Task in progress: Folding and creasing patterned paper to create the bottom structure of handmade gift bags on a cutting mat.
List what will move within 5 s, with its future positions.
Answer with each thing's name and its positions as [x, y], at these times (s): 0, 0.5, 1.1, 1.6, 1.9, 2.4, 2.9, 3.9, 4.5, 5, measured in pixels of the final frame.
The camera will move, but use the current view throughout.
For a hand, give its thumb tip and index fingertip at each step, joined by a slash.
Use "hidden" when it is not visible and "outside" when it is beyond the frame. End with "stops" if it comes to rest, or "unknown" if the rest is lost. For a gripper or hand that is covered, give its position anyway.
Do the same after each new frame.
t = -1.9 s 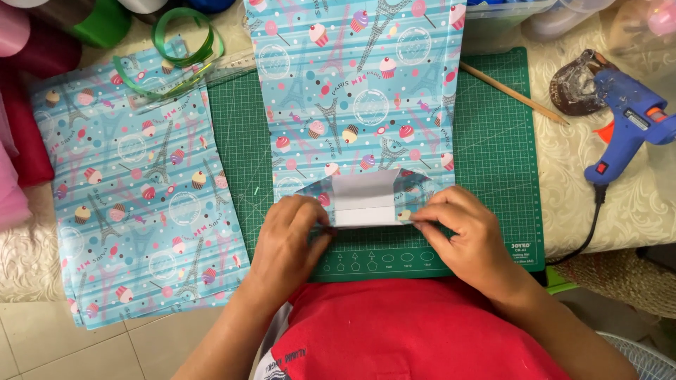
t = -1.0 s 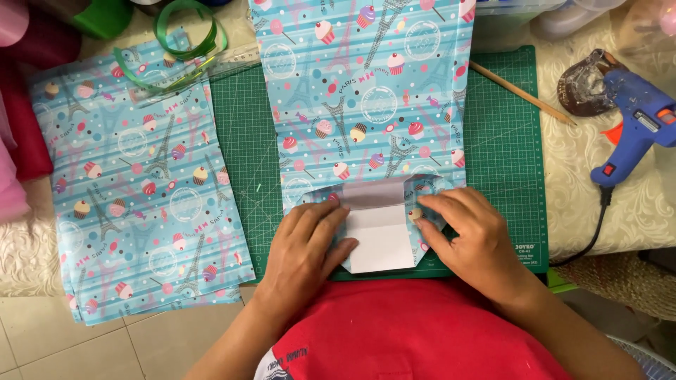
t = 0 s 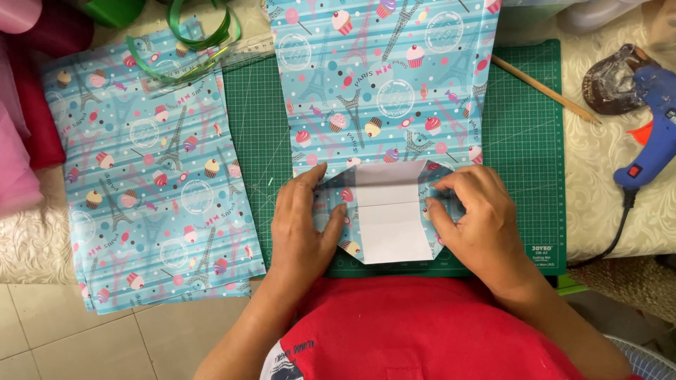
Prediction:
blue patterned paper gift bag: [386, 106] [384, 107] [381, 109] [401, 56] [402, 56] [402, 57] [403, 58] stops
left hand: [339, 206]/[323, 167] [344, 235]/[347, 214] [281, 144]/[253, 106] [294, 70]/[291, 54] [308, 104]/[276, 67] [288, 182]/[323, 168] [269, 177]/[290, 189] [366, 164]/[343, 142] [361, 158]/[335, 140] [331, 190]/[342, 179]
right hand: [435, 200]/[438, 191] [442, 226]/[439, 211] [484, 130]/[496, 86] [499, 70]/[505, 54] [523, 77]/[540, 39] [441, 213]/[436, 180] [445, 209]/[438, 184] [442, 204]/[438, 184] [443, 202]/[441, 184] [448, 194]/[450, 175]

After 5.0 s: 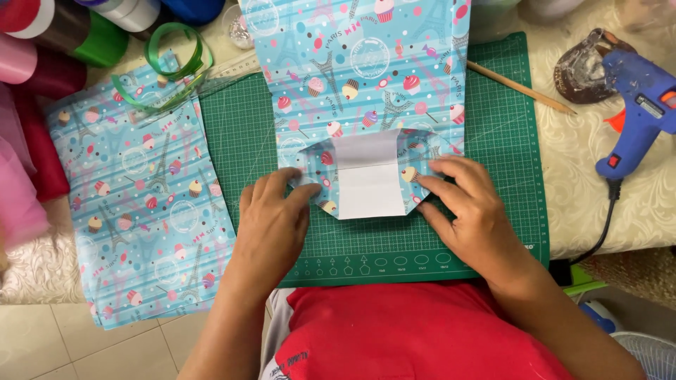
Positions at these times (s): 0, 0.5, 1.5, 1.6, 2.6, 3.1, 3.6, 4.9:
wooden pencil: [521, 88] [521, 88] [521, 88] [521, 88] [484, 74] [526, 126] [483, 139] [466, 160]
left hand: [304, 204]/[316, 192] [314, 180]/[295, 189] [362, 232]/[324, 176] [362, 231]/[324, 176] [413, 218]/[408, 170] [409, 213]/[406, 166] [414, 221]/[408, 166] [426, 241]/[422, 176]
right hand: [419, 200]/[418, 181] [424, 172]/[440, 174] [407, 212]/[421, 168] [406, 212]/[421, 168] [497, 98]/[482, 68] [534, 132]/[526, 102] [471, 134]/[476, 134] [458, 156]/[453, 155]

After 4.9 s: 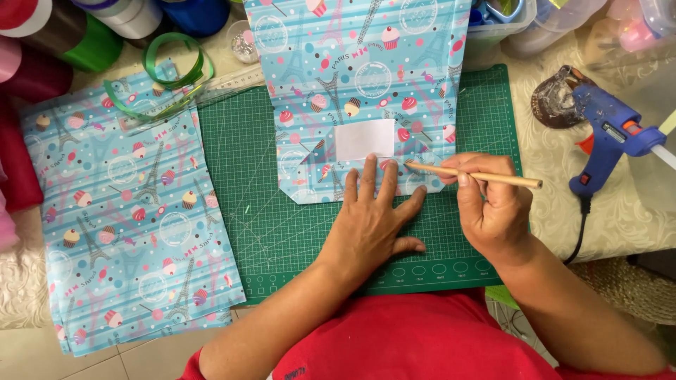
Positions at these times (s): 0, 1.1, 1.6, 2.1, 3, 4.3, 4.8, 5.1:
wooden pencil: [474, 174] [523, 217] [477, 192] [462, 181] [380, 168] [310, 167] [337, 148] [350, 138]
left hand: [429, 252]/[423, 190] [427, 250]/[429, 187] [425, 247]/[415, 186] [428, 250]/[417, 186] [406, 265]/[379, 188] [408, 281]/[385, 192] stops
right hand: [465, 170]/[459, 169] [508, 214]/[508, 209] [468, 192]/[466, 184] [455, 182]/[453, 173] [382, 168]/[377, 165] [319, 161]/[319, 166] [341, 142]/[341, 146] [353, 131]/[355, 136]

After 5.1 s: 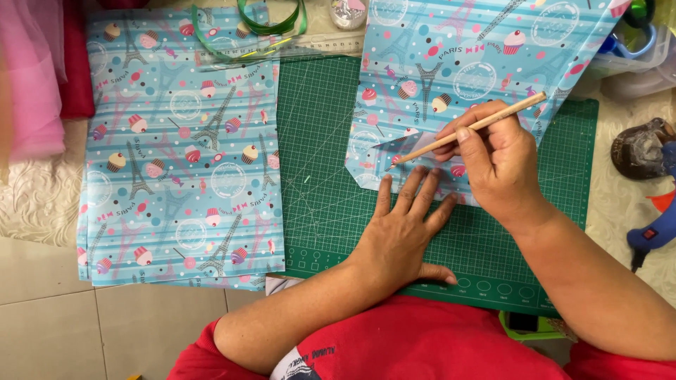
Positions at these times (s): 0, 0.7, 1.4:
wooden pencil: [469, 130] [477, 137] [411, 180]
left hand: [458, 285]/[454, 198] [458, 283]/[451, 201] [464, 287]/[436, 200]
right hand: [462, 124]/[457, 130] [469, 132]/[464, 136] [398, 177]/[391, 177]

